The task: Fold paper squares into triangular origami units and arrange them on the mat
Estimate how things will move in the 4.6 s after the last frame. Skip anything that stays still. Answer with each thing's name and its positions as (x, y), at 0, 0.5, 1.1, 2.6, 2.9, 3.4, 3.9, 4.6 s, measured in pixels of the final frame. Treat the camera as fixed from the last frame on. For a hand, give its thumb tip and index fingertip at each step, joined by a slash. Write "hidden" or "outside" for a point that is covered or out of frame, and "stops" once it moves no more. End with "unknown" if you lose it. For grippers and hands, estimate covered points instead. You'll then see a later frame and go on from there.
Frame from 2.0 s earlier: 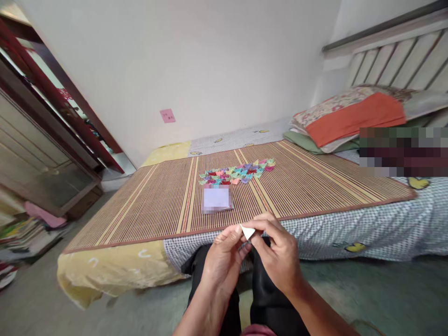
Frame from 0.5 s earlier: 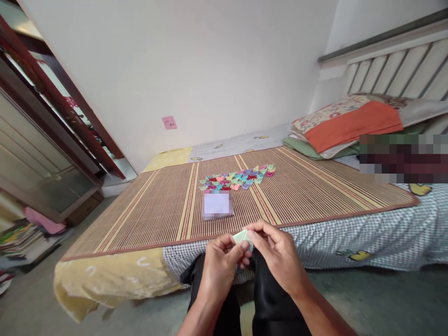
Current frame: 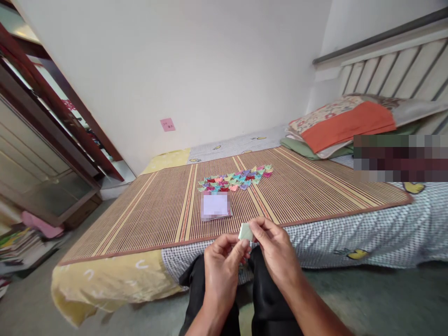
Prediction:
light green origami paper: (246, 232) (245, 235) (246, 236) (246, 247) (242, 236) (244, 240) (243, 245) (237, 237)
left hand: (249, 238)/(248, 246) (243, 233)/(246, 247) (248, 238)/(250, 248) (248, 242)/(244, 255) (243, 233)/(244, 246) (250, 240)/(251, 248) (256, 246)/(252, 257) (233, 232)/(236, 239)
right hand: (250, 221)/(249, 230) (250, 226)/(250, 235) (251, 229)/(249, 238) (246, 236)/(256, 250) (254, 231)/(254, 242) (252, 233)/(252, 243) (242, 233)/(245, 246) (242, 231)/(246, 246)

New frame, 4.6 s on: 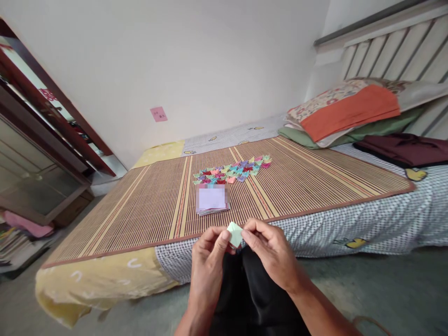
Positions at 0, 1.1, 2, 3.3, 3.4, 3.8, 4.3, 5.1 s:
light green origami paper: (235, 234) (238, 230) (237, 232) (234, 238) (235, 238) (235, 239) (239, 246) (240, 238)
left hand: (231, 229)/(235, 236) (238, 236)/(239, 229) (232, 234)/(234, 234) (234, 237)/(226, 237) (234, 235)/(222, 229) (237, 236)/(235, 246) (242, 239)/(239, 249) (240, 235)/(236, 245)
right hand: (242, 228)/(246, 245) (246, 225)/(247, 232) (244, 231)/(245, 240) (239, 235)/(244, 243) (239, 235)/(245, 242) (239, 236)/(241, 236) (240, 241)/(250, 257) (242, 238)/(253, 253)

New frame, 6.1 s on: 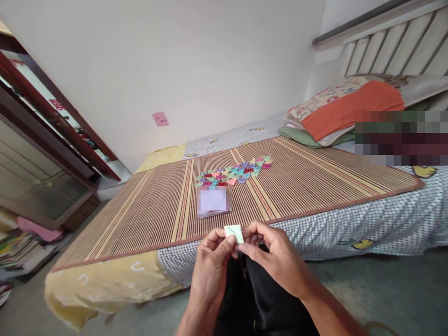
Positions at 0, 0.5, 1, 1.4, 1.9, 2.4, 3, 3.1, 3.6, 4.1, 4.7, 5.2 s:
left hand: (238, 235)/(235, 242) (237, 239)/(237, 237) (238, 239)/(238, 240) (234, 240)/(237, 238) (233, 237)/(230, 239) (231, 235)/(223, 240) (232, 232)/(229, 243) (232, 232)/(228, 243) (239, 235)/(238, 241) (235, 234)/(238, 244) (236, 235)/(234, 248) (240, 237)/(238, 249)
right hand: (239, 242)/(241, 246) (249, 236)/(249, 249) (246, 237)/(241, 242) (245, 237)/(242, 244) (239, 235)/(241, 244) (236, 234)/(239, 238) (237, 231)/(240, 245) (238, 231)/(240, 246) (239, 232)/(242, 248) (243, 229)/(246, 246) (243, 235)/(244, 249) (245, 235)/(249, 252)

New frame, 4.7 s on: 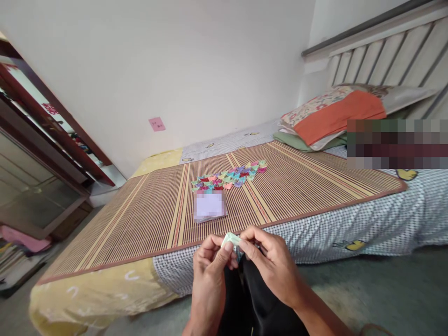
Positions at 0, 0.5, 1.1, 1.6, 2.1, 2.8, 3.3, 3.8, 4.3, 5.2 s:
light green origami paper: (232, 241) (232, 242) (232, 249) (239, 272) (239, 267) (230, 237) (228, 229) (227, 225) (225, 223) (226, 222)
left hand: (232, 240)/(230, 253) (235, 242)/(234, 253) (235, 247)/(233, 257) (248, 275)/(242, 281) (238, 262)/(238, 272) (233, 227)/(232, 240) (231, 223)/(231, 236) (230, 217)/(229, 226) (226, 222)/(224, 226) (225, 220)/(226, 224)
right hand: (238, 239)/(240, 254) (240, 240)/(245, 256) (239, 247)/(244, 264) (254, 270)/(256, 286) (243, 256)/(246, 270) (234, 229)/(236, 240) (233, 220)/(234, 229) (234, 216)/(234, 226) (236, 213)/(234, 222) (236, 217)/(230, 217)

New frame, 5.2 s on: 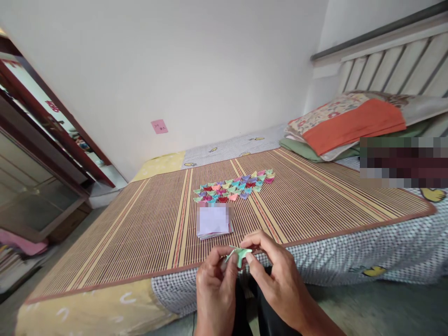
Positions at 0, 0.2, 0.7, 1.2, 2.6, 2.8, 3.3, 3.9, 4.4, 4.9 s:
right hand: (251, 251)/(244, 252) (252, 254)/(245, 253) (254, 256)/(245, 255) (253, 255)/(247, 259) (245, 252)/(241, 260) (246, 254)/(243, 263) (246, 258)/(245, 268) stops

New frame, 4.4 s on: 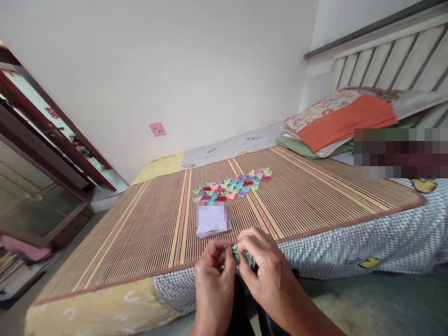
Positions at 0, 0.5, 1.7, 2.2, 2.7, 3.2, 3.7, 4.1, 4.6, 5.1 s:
light green origami paper: (239, 255) (239, 256) (241, 258) (246, 256) (241, 258) (238, 255) (240, 256) (239, 260) (239, 247) (240, 245)
left hand: (233, 247)/(235, 248) (233, 249)/(234, 252) (235, 246)/(245, 236) (241, 247)/(246, 244) (238, 245)/(242, 242) (241, 246)/(246, 237) (249, 258)/(250, 244) (244, 262)/(247, 264) (239, 251)/(245, 251) (239, 252)/(241, 248)
right hand: (246, 251)/(242, 260) (248, 252)/(242, 260) (246, 252)/(242, 261) (244, 252)/(240, 259) (248, 250)/(239, 257) (247, 249)/(247, 263) (251, 249)/(249, 261) (251, 253)/(246, 263) (246, 246)/(237, 238) (248, 246)/(236, 239)

